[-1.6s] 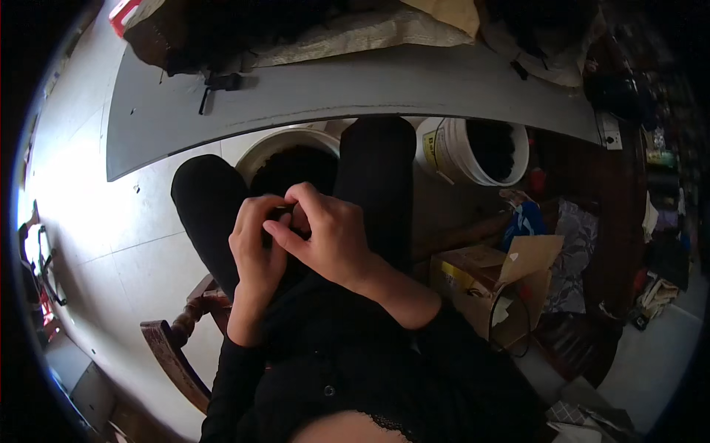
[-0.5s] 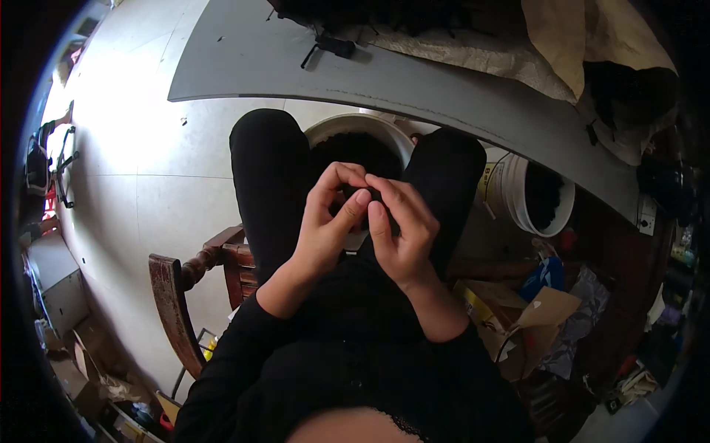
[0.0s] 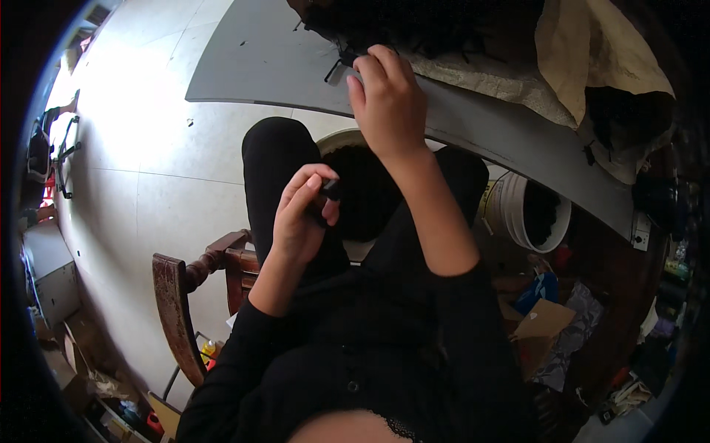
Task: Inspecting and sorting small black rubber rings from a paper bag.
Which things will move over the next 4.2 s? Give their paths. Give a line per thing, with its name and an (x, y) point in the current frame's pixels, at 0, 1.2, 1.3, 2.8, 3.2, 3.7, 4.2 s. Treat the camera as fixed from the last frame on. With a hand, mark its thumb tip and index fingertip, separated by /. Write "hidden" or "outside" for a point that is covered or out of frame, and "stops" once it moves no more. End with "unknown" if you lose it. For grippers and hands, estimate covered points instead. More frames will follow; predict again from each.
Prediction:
small black rubber piece: (351, 56) hidden hidden (363, 209) hidden hidden hidden
small black rubber piece: hidden hidden hidden hidden hidden (420, 60) (405, 132)
left hand: (312, 176)/(327, 178) (376, 197)/(379, 196) (375, 196)/(377, 197) (375, 213)/(366, 205) (374, 207)/(367, 200) (366, 191)/(369, 166) (396, 133)/(403, 112)
right hand: (356, 83)/(362, 69) (380, 186)/(381, 211) (379, 188)/(380, 213) (381, 216)/(369, 194) (379, 195)/(370, 175) (418, 80)/(426, 80) (399, 157)/(404, 156)

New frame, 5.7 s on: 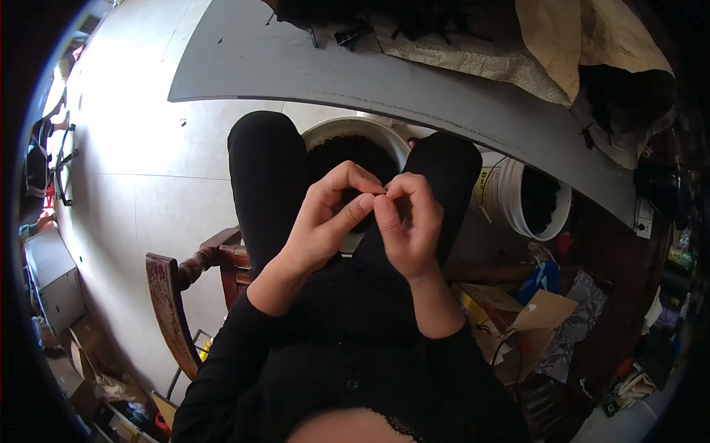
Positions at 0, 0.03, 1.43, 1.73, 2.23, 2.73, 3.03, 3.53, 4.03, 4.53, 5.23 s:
small black rubber piece: (352, 34) (352, 34) (352, 34) (361, 59) (362, 187) (357, 186) (352, 188) (373, 182) (358, 194) (355, 196) hidden
left hand: (373, 205)/(376, 195) (377, 210)/(381, 195) (341, 195)/(345, 196) (327, 162)/(319, 143) (362, 201)/(364, 174) (361, 188)/(365, 183) (346, 187)/(349, 184) (358, 202)/(328, 160) (368, 206)/(350, 191) (347, 193)/(338, 194) (355, 193)/(358, 158)
right hand: (376, 198)/(389, 198) (384, 196)/(395, 196) (376, 49)/(381, 40) (393, 74)/(387, 63) (397, 166)/(356, 177) (369, 183)/(373, 193) (358, 187)/(367, 181) (391, 170)/(375, 172) (368, 199)/(353, 181) (362, 198)/(349, 178) (484, 49)/(477, 31)

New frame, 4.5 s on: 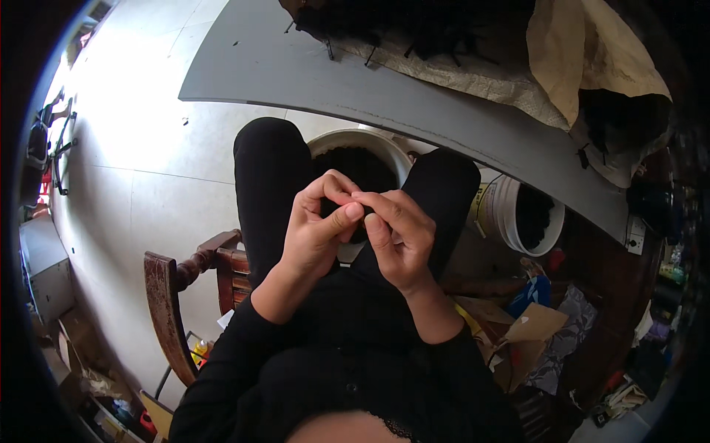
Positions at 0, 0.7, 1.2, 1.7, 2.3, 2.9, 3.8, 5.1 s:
small black rubber piece: hidden hidden (371, 169) (381, 203) (405, 211) (383, 213) (303, 173) hidden
small black rubber piece: hidden hidden hidden hidden hidden hidden (369, 92) (371, 203)
left hand: (357, 204)/(347, 205) (361, 204)/(365, 170) (380, 198)/(378, 144) (374, 206)/(371, 189) (386, 244)/(393, 199) (374, 223)/(376, 199) (327, 174)/(318, 139) (367, 220)/(350, 173)
right hand: (370, 211)/(359, 190) (490, 71)/(484, 53) (375, 202)/(376, 182) (383, 209)/(387, 194) (418, 205)/(409, 195) (392, 214)/(392, 200) (382, 120)/(374, 113) (380, 186)/(376, 189)

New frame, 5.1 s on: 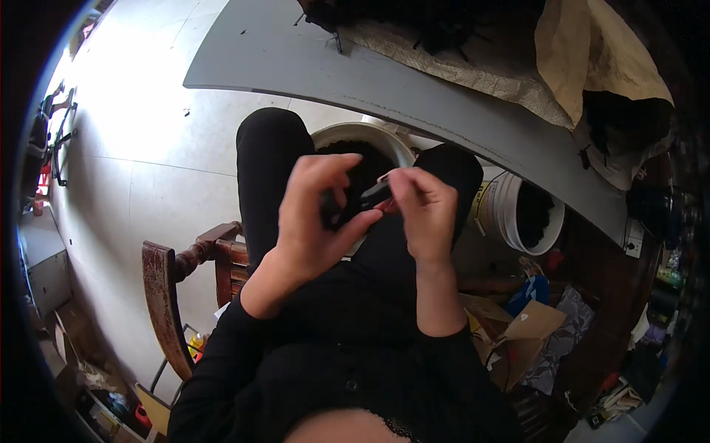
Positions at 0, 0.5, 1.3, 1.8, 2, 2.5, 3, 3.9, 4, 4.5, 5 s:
small black rubber piece: (375, 195) (370, 195) (314, 181) (297, 170) hidden hidden hidden hidden hidden hidden hidden
small black rubber piece: hidden hidden hidden (360, 101) (364, 168) (366, 185) (369, 182) (373, 206) (372, 206) (376, 193) (373, 201)
left hand: (371, 212)/(357, 163) (370, 205)/(360, 190) (293, 171)/(311, 170) (323, 174)/(319, 140) (353, 180)/(363, 149) (376, 195)/(376, 183) (371, 200)/(373, 163) (371, 227)/(357, 212) (375, 223)/(361, 203) (372, 206)/(364, 194) (373, 211)/(363, 204)
right hand: (385, 178)/(380, 181) (380, 197)/(372, 176) (329, 48)/(335, 24) (374, 115)/(379, 99) (382, 168)/(379, 161) (377, 174)/(372, 184) (361, 184)/(377, 183) (385, 188)/(374, 196) (390, 191)/(381, 193) (379, 199)/(382, 196) (376, 202)/(380, 201)

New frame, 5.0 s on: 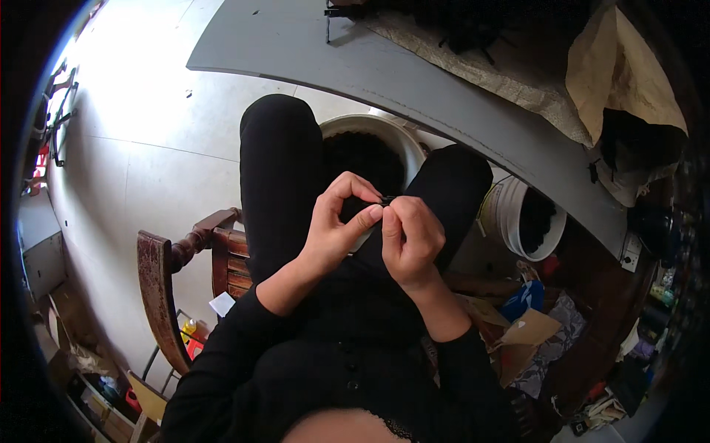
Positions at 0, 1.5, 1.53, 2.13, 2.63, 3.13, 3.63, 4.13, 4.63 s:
small black rubber piece: (345, 11) (364, 181) (366, 182) (377, 197) (393, 194) (378, 205) (370, 184) (345, 195) hidden
left hand: (384, 211)/(374, 203) (356, 172)/(367, 157) (359, 178)/(369, 162) (377, 197)/(376, 191) (374, 206)/(365, 166) (377, 211)/(366, 195) (369, 186)/(365, 177) (343, 171)/(344, 172) (388, 169)/(391, 121)
right hand: (389, 204)/(393, 203) (384, 180)/(370, 174) (393, 176)/(375, 172) (386, 190)/(384, 185) (402, 190)/(390, 184) (390, 207)/(379, 185) (400, 162)/(402, 138) (527, 54)/(530, 68) (452, 131)/(460, 144)

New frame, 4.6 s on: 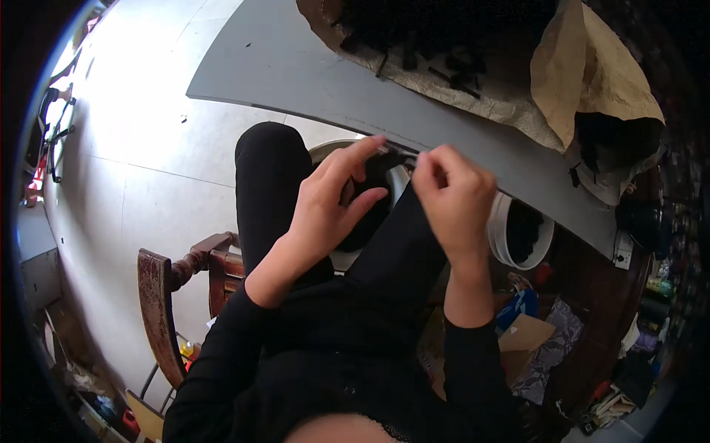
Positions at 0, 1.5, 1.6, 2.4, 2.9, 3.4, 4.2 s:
small black rubber piece: (385, 162) (376, 214) (377, 214) (371, 225) (378, 223) (324, 222) hidden
left hand: (373, 188)/(374, 144) (374, 228)/(375, 191) (373, 228)/(373, 188) (380, 243)/(361, 216) (374, 221)/(365, 216) (330, 189)/(336, 206) (378, 222)/(379, 204)
right hand: (430, 150)/(438, 161) (363, 221)/(375, 210) (370, 215)/(379, 207) (388, 228)/(375, 209) (375, 229)/(379, 214) (453, 87)/(453, 79) (384, 206)/(371, 185)

